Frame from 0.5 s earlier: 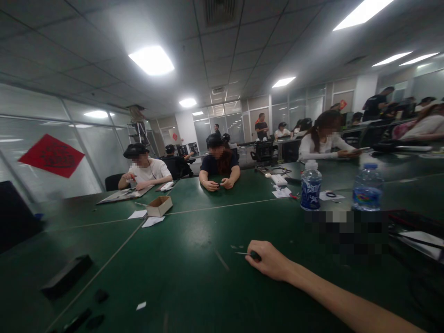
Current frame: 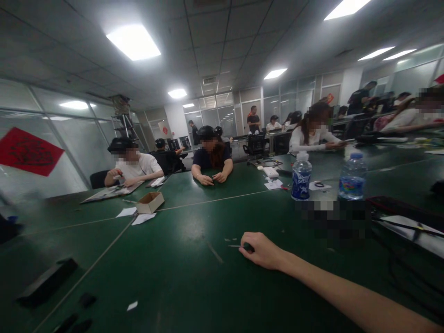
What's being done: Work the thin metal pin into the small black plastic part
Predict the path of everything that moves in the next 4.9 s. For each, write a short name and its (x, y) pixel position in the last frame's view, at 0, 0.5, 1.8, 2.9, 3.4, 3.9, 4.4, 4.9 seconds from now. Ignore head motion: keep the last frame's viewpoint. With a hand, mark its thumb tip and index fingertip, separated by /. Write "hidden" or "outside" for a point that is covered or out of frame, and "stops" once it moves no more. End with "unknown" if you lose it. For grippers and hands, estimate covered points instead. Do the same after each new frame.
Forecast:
thin metal pin tool with black handle: (246, 247) (244, 245) (237, 243) (236, 237) (234, 247) stops
right hand: (241, 250)/(243, 253) (241, 249)/(243, 253) (235, 246)/(233, 245) (235, 239)/(232, 238) (232, 250)/(229, 250) (232, 249)/(229, 250) (232, 250)/(230, 253) (233, 248)/(229, 247)

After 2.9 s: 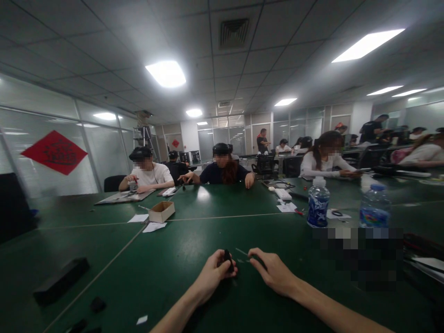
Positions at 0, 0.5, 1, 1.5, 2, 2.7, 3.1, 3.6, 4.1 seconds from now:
thin metal pin tool with black handle: (253, 257) (251, 268) (251, 267) (252, 268) (250, 265) (250, 265) (251, 268) stops
right hand: (252, 259)/(248, 258) (249, 271)/(245, 271) (249, 270)/(245, 270) (249, 271)/(246, 275) (250, 269)/(244, 268) (250, 267)/(246, 267) (249, 270)/(246, 272) stops

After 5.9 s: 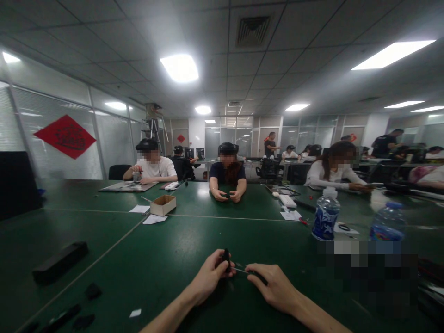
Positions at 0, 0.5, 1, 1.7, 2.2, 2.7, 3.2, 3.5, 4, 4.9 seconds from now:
thin metal pin tool with black handle: (251, 273) (251, 275) (251, 275) (251, 276) (252, 275) (257, 258) (252, 274) stops
right hand: (249, 276)/(244, 275) (248, 277)/(245, 280) (249, 276)/(244, 278) (250, 277)/(246, 281) (249, 276)/(245, 279) (255, 263)/(248, 259) (250, 277)/(244, 275) (250, 277)/(244, 275) (251, 272)/(244, 268) (250, 276)/(243, 275)

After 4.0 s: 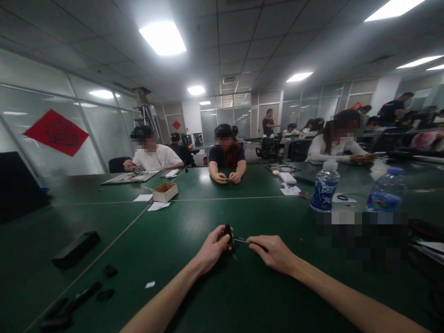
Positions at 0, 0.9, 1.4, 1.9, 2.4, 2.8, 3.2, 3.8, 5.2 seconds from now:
thin metal pin tool with black handle: (252, 243) (251, 244) (251, 242) (251, 241) (251, 242) (260, 225) (257, 227) (251, 237) (251, 244)
right hand: (251, 244)/(244, 241) (249, 247)/(243, 247) (250, 246)/(244, 244) (249, 245)/(244, 245) (250, 242)/(245, 240) (256, 227)/(252, 227) (254, 231)/(251, 232) (251, 237)/(248, 238) (250, 241)/(246, 239)

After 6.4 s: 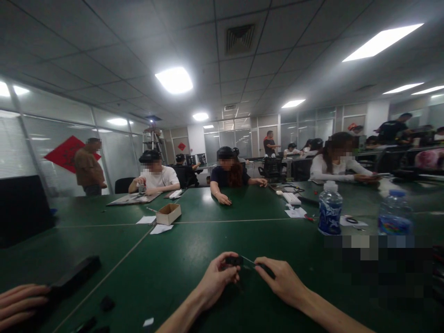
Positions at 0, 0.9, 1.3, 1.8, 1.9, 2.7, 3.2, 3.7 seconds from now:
thin metal pin tool with black handle: (259, 265) (259, 273) (260, 276) (263, 261) (261, 273) (260, 277) stops
left hand: (237, 271)/(238, 256) (234, 259)/(236, 256) (239, 266)/(241, 263) (238, 263)/(241, 263) (236, 261)/(239, 261) (237, 263)/(238, 254) (237, 265)/(240, 256) (241, 269)/(243, 262)
right hand: (257, 268)/(253, 267) (256, 277)/(252, 276) (257, 279)/(253, 280) (260, 264)/(256, 263) (258, 271)/(253, 272) (257, 279)/(252, 282) (257, 278)/(253, 282) (259, 282)/(253, 282)

